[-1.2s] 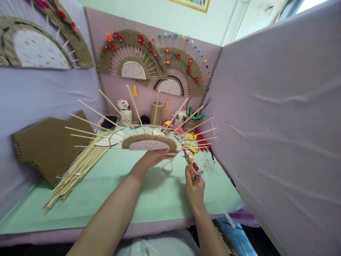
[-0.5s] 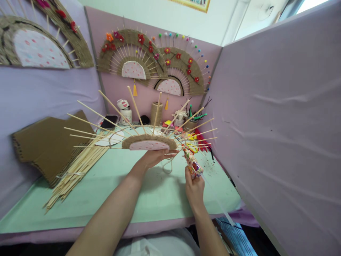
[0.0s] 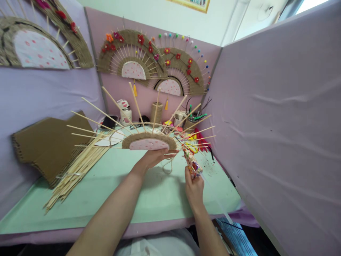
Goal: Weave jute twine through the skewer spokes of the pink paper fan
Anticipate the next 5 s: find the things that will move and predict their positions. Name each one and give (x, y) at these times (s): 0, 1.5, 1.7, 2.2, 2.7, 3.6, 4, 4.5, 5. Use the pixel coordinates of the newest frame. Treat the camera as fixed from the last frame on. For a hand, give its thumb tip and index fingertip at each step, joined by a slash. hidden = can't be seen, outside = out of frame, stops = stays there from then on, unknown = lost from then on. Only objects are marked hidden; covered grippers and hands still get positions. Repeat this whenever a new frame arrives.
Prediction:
pink paper fan with skewer spokes: (149, 137) (134, 125) (133, 126) (136, 127) (144, 133) (154, 140) (154, 140) (150, 138) (149, 137)
left hand: (169, 149)/(172, 151) (152, 139)/(154, 138) (152, 140)/(154, 138) (153, 141)/(157, 140) (157, 145)/(161, 146) (159, 150)/(163, 152) (157, 150)/(161, 151) (154, 148)/(158, 149) (152, 146)/(156, 147)

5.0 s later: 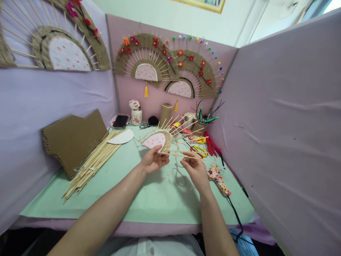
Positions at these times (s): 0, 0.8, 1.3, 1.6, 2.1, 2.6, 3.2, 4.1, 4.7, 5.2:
pink paper fan with skewer spokes: (159, 137) (149, 134) (162, 143) (166, 146) (168, 143) (173, 138) (178, 134) (152, 137) (166, 134) (180, 135)
jute twine strand: (180, 165) (196, 164) (186, 164) (187, 164) (185, 162) (185, 155) (181, 153) (174, 150) (140, 144) (149, 139)
left hand: (162, 147)/(166, 148) (154, 146)/(156, 146) (164, 156)/(168, 158) (168, 159)/(172, 161) (168, 151)/(173, 154) (173, 145)/(180, 146) (177, 141)/(182, 149) (140, 151)/(137, 146) (146, 145)/(144, 139) (144, 144)/(145, 143)
right hand: (182, 161)/(183, 155) (205, 166)/(202, 162) (190, 156)/(189, 158) (190, 154)/(189, 158) (195, 156)/(193, 154) (179, 157)/(181, 152) (178, 149)/(180, 148) (151, 161)/(147, 154) (171, 144)/(169, 143) (182, 144)/(183, 143)

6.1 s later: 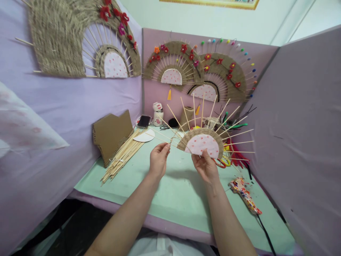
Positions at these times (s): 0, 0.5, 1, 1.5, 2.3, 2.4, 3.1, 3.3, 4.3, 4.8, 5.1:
pink paper fan with skewer spokes: (203, 138) (201, 138) (203, 139) (203, 138) (193, 140) (191, 140) (192, 146) (200, 150) (203, 157) (202, 155) (201, 153)
jute twine strand: (172, 141) (170, 141) (172, 138) (173, 138) (177, 147) (178, 148) (187, 158) (192, 163) (198, 170) (198, 168) (195, 166)
left hand: (170, 145)/(168, 144) (167, 145)/(165, 145) (165, 144)/(166, 141) (168, 144)/(169, 152) (179, 151)/(178, 145) (182, 153)/(179, 144) (181, 156)/(184, 148) (186, 162)/(192, 155) (193, 172)/(199, 165) (190, 168)/(196, 163) (188, 168)/(194, 159)
right hand: (204, 150)/(205, 147) (202, 150)/(203, 147) (204, 149)/(205, 147) (205, 149)/(205, 147) (194, 149)/(193, 146) (192, 149)/(192, 146) (190, 161)/(194, 155) (194, 163)/(194, 162) (202, 173)/(203, 172) (201, 172)/(202, 171) (197, 169)/(199, 165)

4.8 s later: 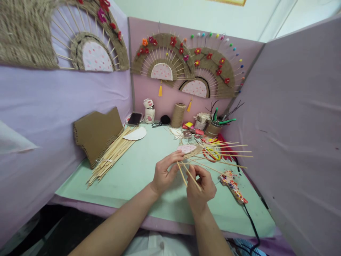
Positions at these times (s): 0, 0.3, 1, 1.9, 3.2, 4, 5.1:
pink paper fan with skewer spokes: (191, 151) (190, 149) (188, 148) (183, 130) (167, 117) (175, 124) (189, 151)
jute twine strand: (188, 164) (185, 162) (180, 158) (173, 147) (169, 149) (170, 145) (190, 162)
left hand: (179, 165)/(185, 160) (178, 165)/(183, 156) (173, 161)/(175, 154) (167, 138)/(168, 134) (154, 119)/(148, 111) (158, 124)/(145, 113) (177, 162)/(184, 156)
right hand: (190, 169)/(192, 167) (187, 166)/(189, 162) (181, 159)/(181, 159) (176, 136)/(176, 136) (164, 116)/(164, 117) (176, 129)/(180, 129) (188, 156)/(194, 151)

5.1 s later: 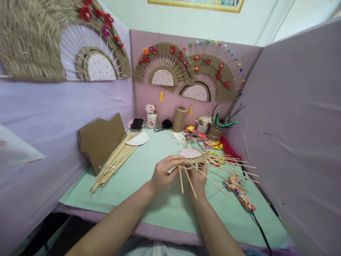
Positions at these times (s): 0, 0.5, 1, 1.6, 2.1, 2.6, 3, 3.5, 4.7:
pink paper fan with skewer spokes: (192, 156) (192, 155) (187, 148) (178, 144) (176, 145) (177, 144) (177, 144) (184, 152) (181, 165)
jute twine strand: (193, 167) (191, 166) (181, 163) (176, 162) (177, 171) (177, 171) (173, 168) (177, 166) (184, 190)
left hand: (180, 168)/(187, 161) (183, 165)/(190, 158) (175, 155)/(176, 146) (169, 150)/(165, 138) (168, 149)/(166, 138) (164, 147)/(165, 139) (161, 147)/(167, 142) (174, 161)/(183, 152) (170, 188)/(186, 175)
right hand: (191, 162)/(197, 156) (192, 162)/(196, 160) (183, 163)/(186, 158) (184, 149)/(185, 151) (180, 148)/(181, 148) (182, 149)/(182, 150) (179, 154)/(180, 155) (189, 165)/(195, 156) (197, 207)/(189, 193)

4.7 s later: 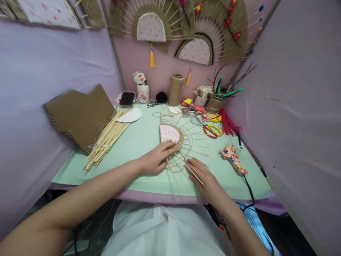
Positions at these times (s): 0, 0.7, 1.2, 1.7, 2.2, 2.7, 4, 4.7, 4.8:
pink paper fan with skewer spokes: (176, 139) (176, 139) (175, 139) (175, 139) (176, 139) (176, 140) (173, 136) (169, 132) (169, 133)
floral hot glue gun: (233, 159) (231, 154) (231, 162) (198, 172) (195, 174) (194, 174) (238, 159) (233, 169) (233, 169)
left hand: (165, 162)/(181, 148) (168, 153)/(178, 147) (167, 150)/(174, 146) (166, 151)/(174, 145) (168, 154)/(176, 148) (167, 154)/(176, 148) (162, 148)/(170, 141) (159, 143)/(165, 134) (159, 144)/(166, 134)
right hand: (192, 175)/(184, 165) (227, 159)/(234, 153) (230, 165)/(226, 169) (201, 181)/(210, 195) (197, 183)/(209, 202) (196, 183)/(210, 206) (233, 162)/(234, 163) (184, 181)/(177, 167) (176, 174)/(170, 160)

